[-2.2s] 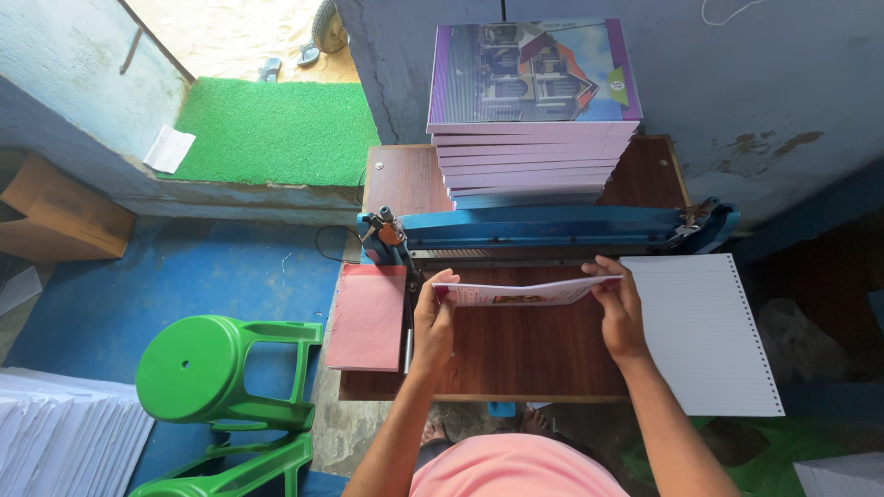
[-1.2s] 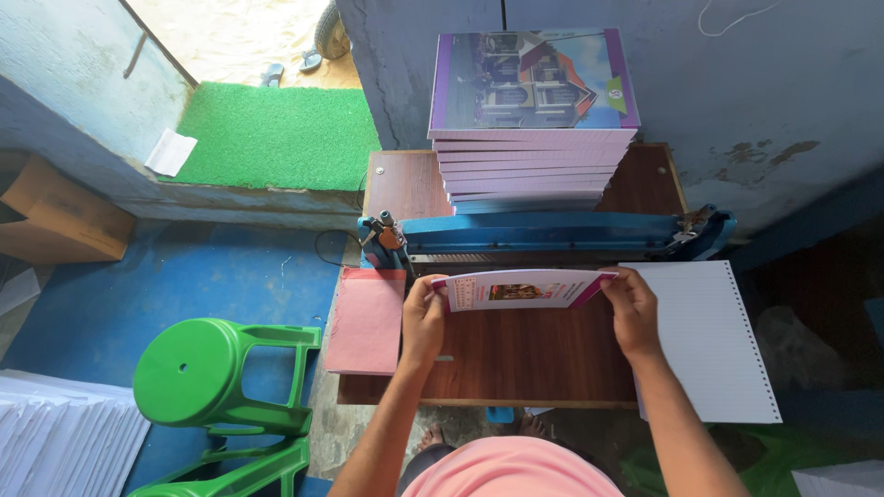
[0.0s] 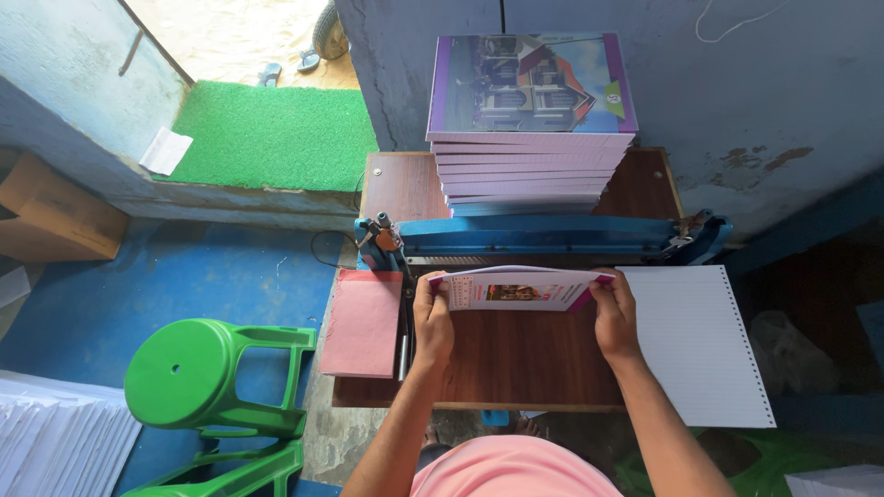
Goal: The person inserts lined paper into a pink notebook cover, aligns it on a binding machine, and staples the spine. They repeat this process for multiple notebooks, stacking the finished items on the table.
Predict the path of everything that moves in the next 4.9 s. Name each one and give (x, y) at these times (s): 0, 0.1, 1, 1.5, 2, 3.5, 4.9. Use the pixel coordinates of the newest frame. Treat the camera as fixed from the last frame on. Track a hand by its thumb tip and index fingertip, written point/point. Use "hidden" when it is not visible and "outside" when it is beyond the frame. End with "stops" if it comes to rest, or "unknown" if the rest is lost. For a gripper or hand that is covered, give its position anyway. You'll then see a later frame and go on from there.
lined sheets with magenta-bordered back cover: (518, 289) (517, 288) (515, 292) (517, 315) (511, 309) (477, 306) (491, 308)
left hand: (442, 285)/(449, 279) (442, 284)/(450, 277) (435, 288)/(442, 283) (447, 336)/(452, 327) (438, 342)/(450, 329) (438, 345)/(444, 345) (449, 348)/(457, 346)
right hand: (596, 285)/(590, 278) (595, 285)/(589, 275) (618, 285)/(600, 284) (599, 333)/(596, 331) (583, 339)/(581, 326) (545, 333)/(544, 320) (557, 319)/(556, 325)

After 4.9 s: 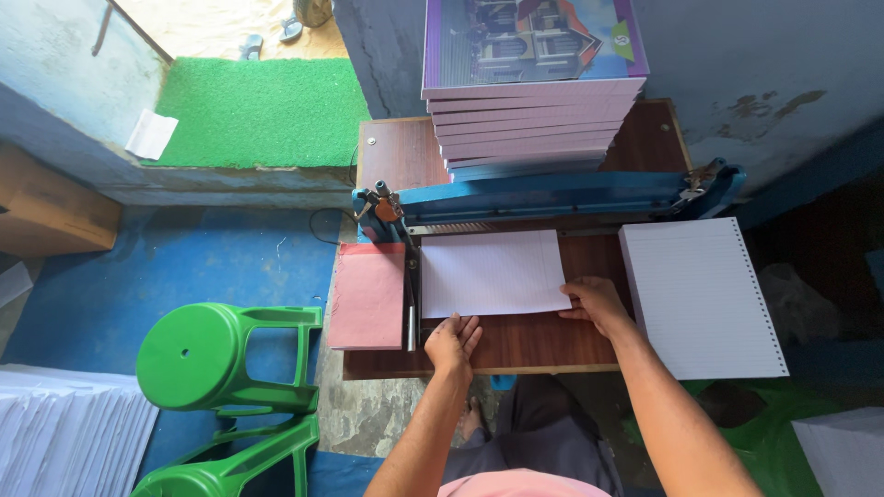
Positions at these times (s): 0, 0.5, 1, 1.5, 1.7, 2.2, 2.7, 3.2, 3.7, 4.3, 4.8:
lined sheets with magenta-bordered back cover: (493, 273) (495, 274) (495, 278) (496, 277) (496, 276) (494, 289) (497, 271) (521, 233) (594, 281) (670, 310) (680, 307)
left hand: (453, 316)/(460, 313) (455, 317)/(463, 316) (455, 319)/(464, 318) (457, 317)/(465, 317) (456, 316)/(464, 314) (496, 355)/(493, 331) (483, 296)/(494, 283) (480, 244)/(486, 236) (558, 289)/(560, 286) (635, 315)/(632, 314) (638, 308)/(633, 313)
right hand: (560, 281)/(559, 287) (563, 283)/(561, 288) (562, 285)/(561, 289) (562, 284)/(560, 289) (561, 283)/(557, 288) (565, 307)/(565, 310) (583, 262)/(575, 273) (577, 260)/(573, 241) (658, 296)/(654, 280) (732, 323)/(733, 308) (741, 315)/(743, 296)

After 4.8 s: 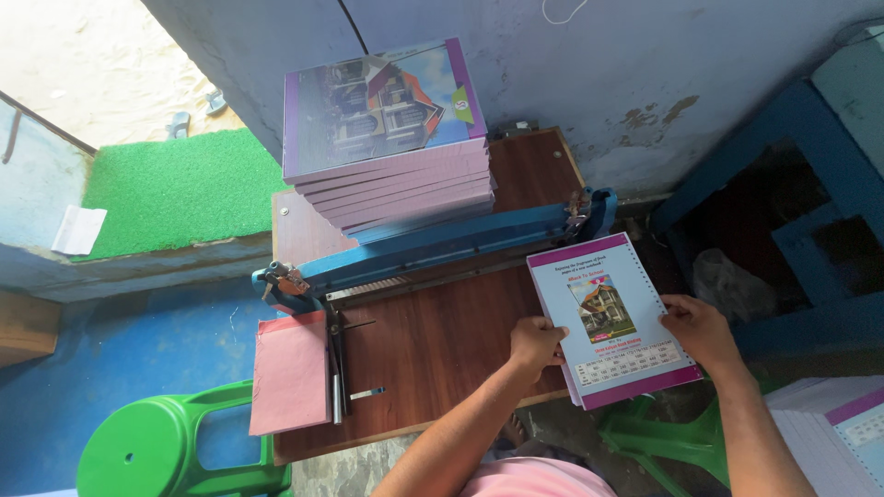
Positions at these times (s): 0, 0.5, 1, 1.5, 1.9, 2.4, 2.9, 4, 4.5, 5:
lined sheets with purple house-picture cover: (380, 108) (380, 108) (380, 108) (380, 108) (380, 108) (380, 108) (380, 108) (367, 102) (371, 103) (365, 98)
left hand: (565, 330)/(562, 335) (566, 325)/(561, 328) (567, 323)/(558, 331) (576, 329)/(562, 321) (589, 332)/(583, 315) (511, 281)/(514, 278) (331, 206)/(316, 183) (296, 181)/(290, 161) (297, 180)/(291, 163) (327, 163)/(317, 144)
right hand: (662, 319)/(662, 299) (665, 316)/(663, 298) (664, 316)/(661, 299) (662, 291)/(660, 305) (659, 286)/(662, 300) (648, 222)/(654, 212) (510, 145)/(503, 104) (408, 158)/(405, 134) (404, 149)/(401, 141) (400, 145)/(402, 142)

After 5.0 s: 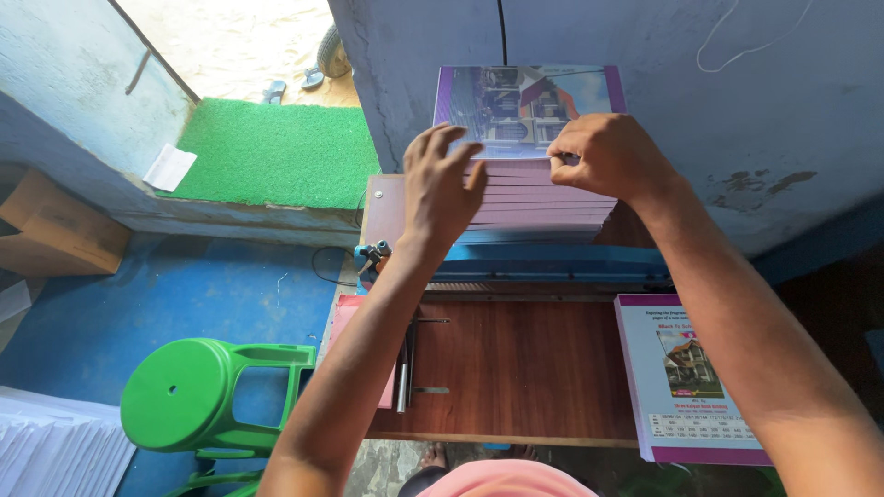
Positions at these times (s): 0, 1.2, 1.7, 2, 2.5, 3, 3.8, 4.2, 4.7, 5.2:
lined sheets with purple house-picture cover: (529, 112) (537, 154) (562, 204) (552, 257) (521, 325) stops
left hand: (480, 166)/(477, 146) (461, 199)/(465, 185) (452, 215)/(445, 204) (452, 263)/(449, 261) (452, 327)/(449, 315) (448, 324)/(447, 307) (445, 321)/(450, 316) (444, 322)/(449, 318) (443, 325)/(447, 320) (440, 343)/(447, 328)
right hand: (555, 164)/(558, 161) (616, 198)/(616, 174) (676, 229)/(678, 207) (651, 281)/(648, 271) (586, 340)/(586, 315) (590, 329)/(587, 318) (588, 325)/(587, 317) (596, 325)/(594, 314) (609, 329)/(602, 323) (611, 329)/(606, 324)

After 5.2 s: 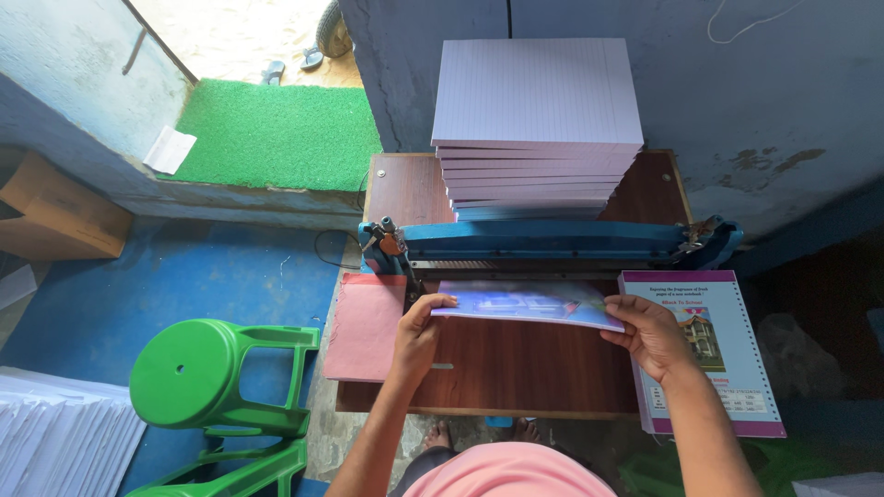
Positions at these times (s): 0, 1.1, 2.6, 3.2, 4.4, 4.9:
lined sheets with purple house-picture cover: (525, 304) (510, 313) (476, 308) (491, 306) (508, 307) (513, 311)
left hand: (444, 319)/(451, 304) (439, 344)/(456, 329) (454, 343)/(459, 342) (464, 344)/(470, 347) (479, 345)/(486, 350) (482, 350)/(490, 357)
right hand: (615, 306)/(609, 301) (573, 330)/(575, 320) (540, 326)/(541, 317) (548, 346)/(544, 315) (576, 321)/(571, 317) (580, 327)/(577, 324)

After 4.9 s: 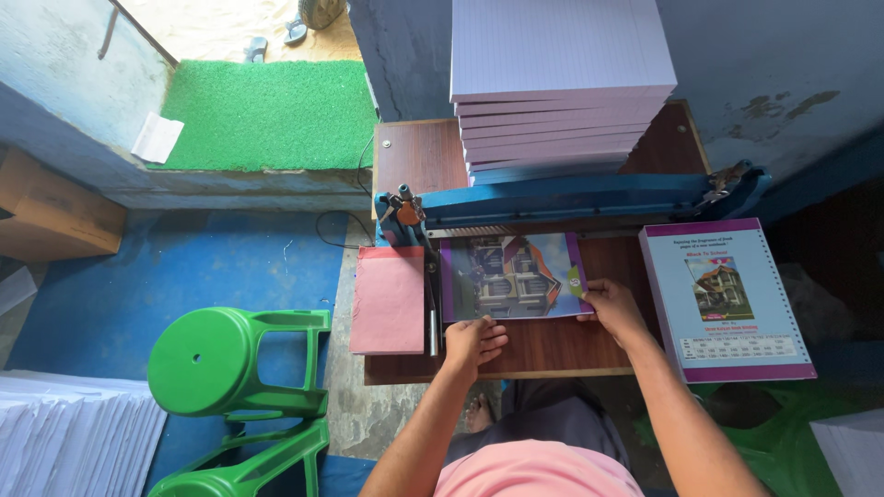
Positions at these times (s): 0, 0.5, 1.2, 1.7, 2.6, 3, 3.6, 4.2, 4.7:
lined sheets with purple house-picture cover: (514, 277) (512, 277) (509, 277) (501, 284) (545, 233) (557, 260) (653, 316) stops
left hand: (486, 318)/(494, 323) (485, 319)/(494, 323) (483, 321)/(490, 324) (507, 343)/(506, 315) (483, 241)/(487, 226) (503, 251)/(505, 243) (598, 308)/(589, 315) (598, 312)/(590, 317) (596, 312)/(584, 305)
right hand: (581, 288)/(578, 286) (581, 290)/(578, 286) (577, 286)/(572, 283) (571, 306)/(569, 303) (565, 273)/(563, 248) (610, 273)/(609, 263) (702, 316)/(715, 299) (694, 319)/(705, 302) (696, 318)/(709, 307)

